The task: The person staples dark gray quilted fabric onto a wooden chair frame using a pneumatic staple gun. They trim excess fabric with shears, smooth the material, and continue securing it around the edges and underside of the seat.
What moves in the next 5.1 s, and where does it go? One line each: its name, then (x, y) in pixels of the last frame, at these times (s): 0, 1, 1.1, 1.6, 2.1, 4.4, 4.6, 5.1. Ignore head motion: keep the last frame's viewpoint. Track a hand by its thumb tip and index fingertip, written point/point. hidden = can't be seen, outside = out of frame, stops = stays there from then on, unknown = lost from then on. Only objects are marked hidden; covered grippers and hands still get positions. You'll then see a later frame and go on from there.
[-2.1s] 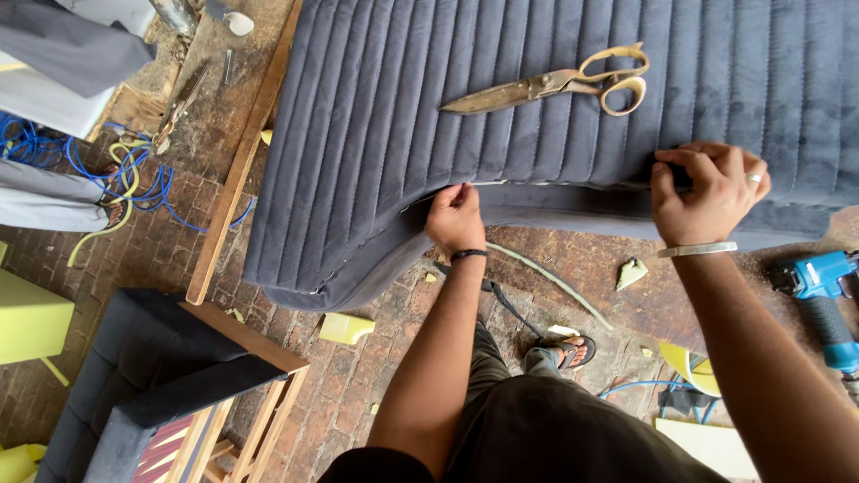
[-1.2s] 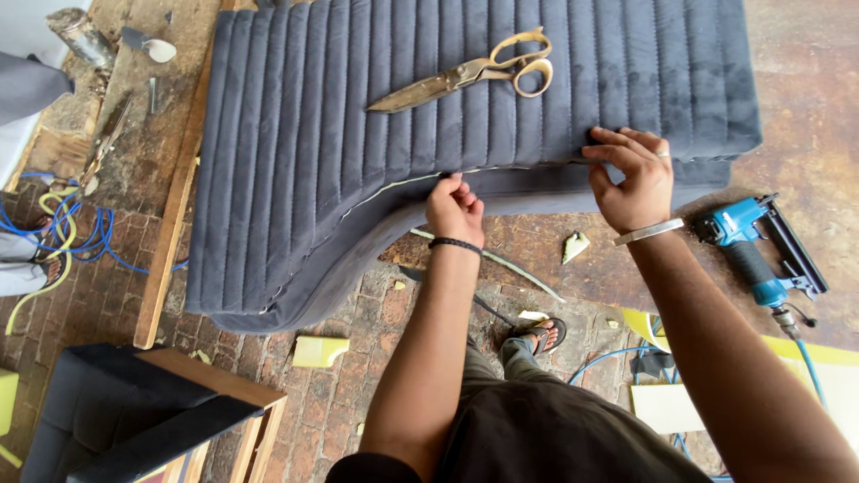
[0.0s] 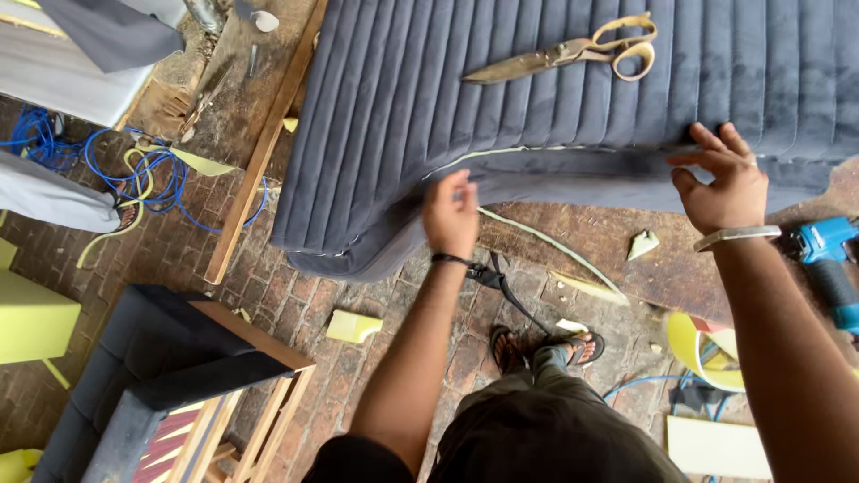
dark gray quilted chair panel: (523, 114) (499, 111) (491, 122) (491, 122) (474, 135) (491, 113) (503, 129) (503, 129)
left hand: (471, 185)/(464, 174) (454, 186)/(454, 190) (475, 197)/(476, 199) (402, 240)/(353, 251) (365, 251)/(365, 253) (400, 219)/(389, 208) (404, 218)/(392, 206) (386, 218)/(359, 173)
right hand: (674, 179)/(672, 166) (705, 125)/(706, 124) (699, 107)/(703, 106) (658, 97)/(665, 75) (660, 93)/(665, 74) (665, 52)/(673, 8) (677, 62)/(686, 9) (796, 276)/(814, 259)

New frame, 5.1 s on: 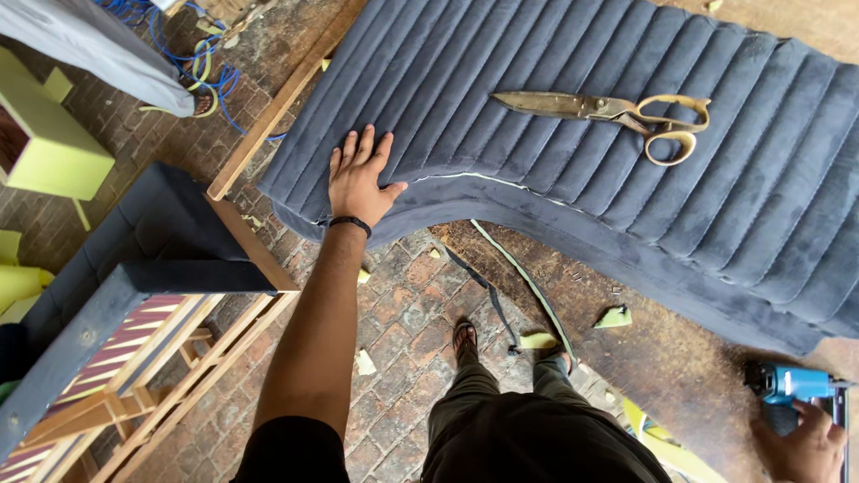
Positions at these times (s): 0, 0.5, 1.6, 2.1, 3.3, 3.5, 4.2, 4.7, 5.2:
blue pneumatic staple gun: (799, 402) (607, 356) (450, 251) (485, 259) (503, 266) (503, 263) (574, 211) (532, 152) (470, 120)
left hand: (400, 186)/(386, 131) (424, 187)/(421, 133) (426, 183)/(436, 132) (480, 174)/(475, 107) (448, 259)/(454, 210) (445, 261)/(448, 213) (505, 259)/(504, 210) (427, 208)/(432, 196) (354, 79)/(355, 75)
right hand: (777, 384)/(804, 375) (579, 365)/(588, 360) (446, 251)/(442, 235) (482, 255)/(478, 236) (489, 274)/(479, 245) (495, 275)/(484, 250) (582, 214)/(569, 216) (546, 146)/(521, 126) (460, 93)/(450, 77)

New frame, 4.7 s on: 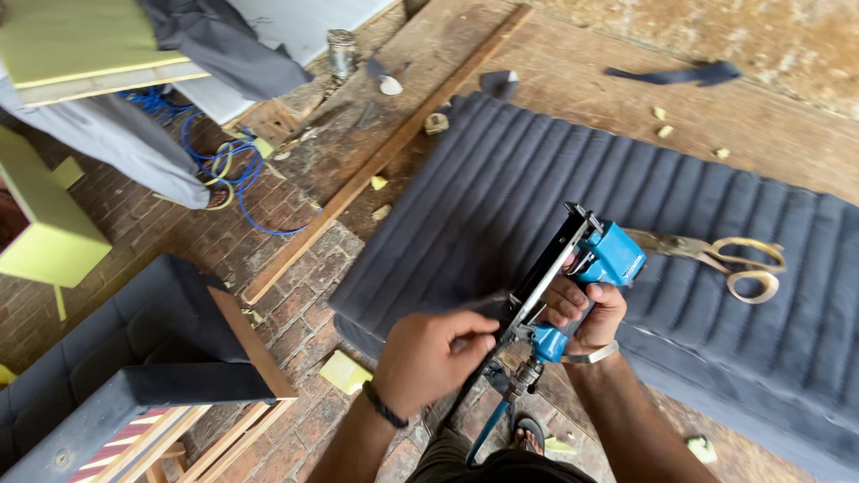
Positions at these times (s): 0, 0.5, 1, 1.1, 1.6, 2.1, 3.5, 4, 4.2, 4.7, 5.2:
large brass-handled shears: (685, 247) (685, 247) (685, 247) (685, 247) (685, 247) (685, 247) (707, 266) outside outside outside outside
blue pneumatic staple gun: (570, 282) (477, 213) (468, 213) (464, 213) (453, 192) (497, 284) outside outside outside outside outside
left hand: (488, 341)/(491, 328) (384, 181)/(384, 177) (382, 152)/(376, 145) (377, 148)/(373, 139) (415, 182)/(426, 167) (445, 253)/(461, 245) (730, 303)/(743, 262) outside outside outside outside
right hand: (595, 286)/(570, 265) (506, 222)/(492, 203) (493, 239)/(492, 226) (485, 239)/(484, 226) (475, 225)/(475, 201) (512, 316)/(512, 281) outside outside outside outside outside

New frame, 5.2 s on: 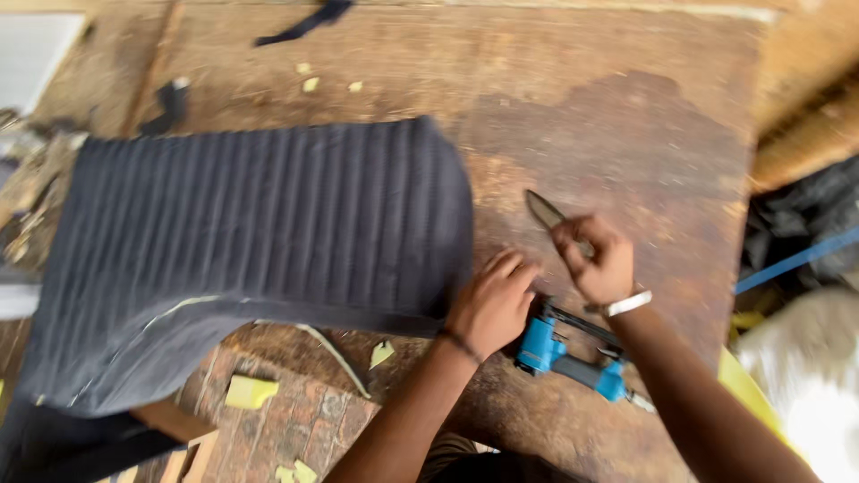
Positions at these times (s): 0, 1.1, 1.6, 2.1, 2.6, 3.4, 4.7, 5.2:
dark gray quilted chair panel: (248, 241) (318, 234) (268, 247) (241, 248) (271, 217) (265, 226) (262, 208) (256, 214)
large brass-handled shears: (570, 235) (519, 239) stops
left hand: (525, 282)/(529, 252) (357, 415)/(372, 382) (259, 418)/(235, 390) (201, 427)/(192, 412) (122, 415)/(115, 396) (238, 329)/(204, 289) (300, 240)/(290, 214) (320, 269)/(307, 201)
right hand: (559, 242)/(558, 235) (432, 307)/(469, 277) (303, 407)/(315, 376) (243, 247)/(235, 209) (220, 295)/(221, 241) (330, 293)/(301, 248) (334, 248)/(335, 250) (440, 292)/(432, 280)

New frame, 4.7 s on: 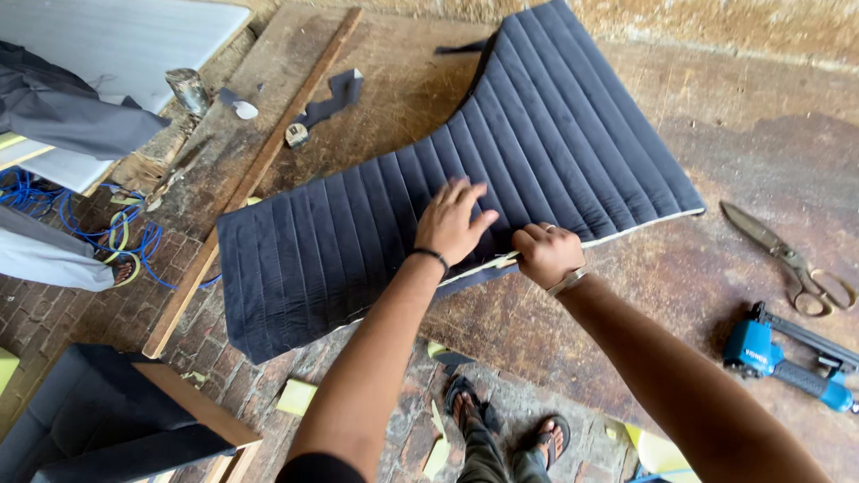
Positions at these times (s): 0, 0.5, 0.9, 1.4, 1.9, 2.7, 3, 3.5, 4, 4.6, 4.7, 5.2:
dark gray quilted chair panel: (463, 195) (458, 198) (466, 210) (466, 210) (466, 210) (474, 195) (521, 174) (529, 164) (525, 175) stops
blue pneumatic staple gun: (785, 358) (785, 358) (777, 361) (559, 306) (553, 302) (618, 329) (618, 329) (618, 329) (612, 325) (705, 275) (702, 265) (686, 263)
left hand: (498, 231)/(489, 205) (499, 264)/(510, 196) (501, 267)/(511, 194) (498, 265)/(513, 195) (475, 256)/(517, 196) (595, 206)/(586, 163) (638, 206)/(654, 167) (656, 215)/(659, 169) (650, 215)/(658, 166) (643, 221)/(662, 163) (640, 223)/(664, 163) (609, 235)/(635, 164)
right hand: (520, 246)/(523, 247) (606, 311)/(603, 297) (742, 400)/(777, 342) (575, 328)/(567, 285) (548, 309)/(548, 283) (627, 293)/(622, 289) (658, 218)/(639, 225) (650, 216)/(638, 227) (590, 334)/(595, 325) (664, 276)/(660, 267) (665, 261)/(661, 255) (649, 258)/(647, 257)

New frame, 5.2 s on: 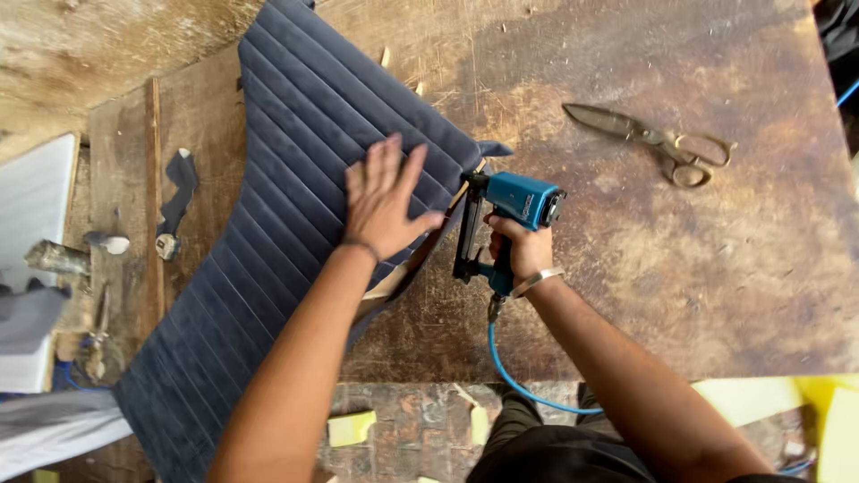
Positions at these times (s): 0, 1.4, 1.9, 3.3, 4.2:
dark gray quilted chair panel: (302, 235) (302, 235) (302, 235) (298, 235) (348, 172)
blue pneumatic staple gun: (503, 228) (460, 265) (444, 277) (533, 271) (527, 200)
left hand: (447, 217)/(425, 138) (403, 227)/(407, 174) (388, 265)/(373, 206) (464, 189)/(446, 143) (482, 153)/(478, 159)
right hand: (492, 222)/(494, 217) (483, 241)/(458, 247) (458, 259)/(437, 268) (525, 253)/(515, 257) (513, 205)/(501, 205)

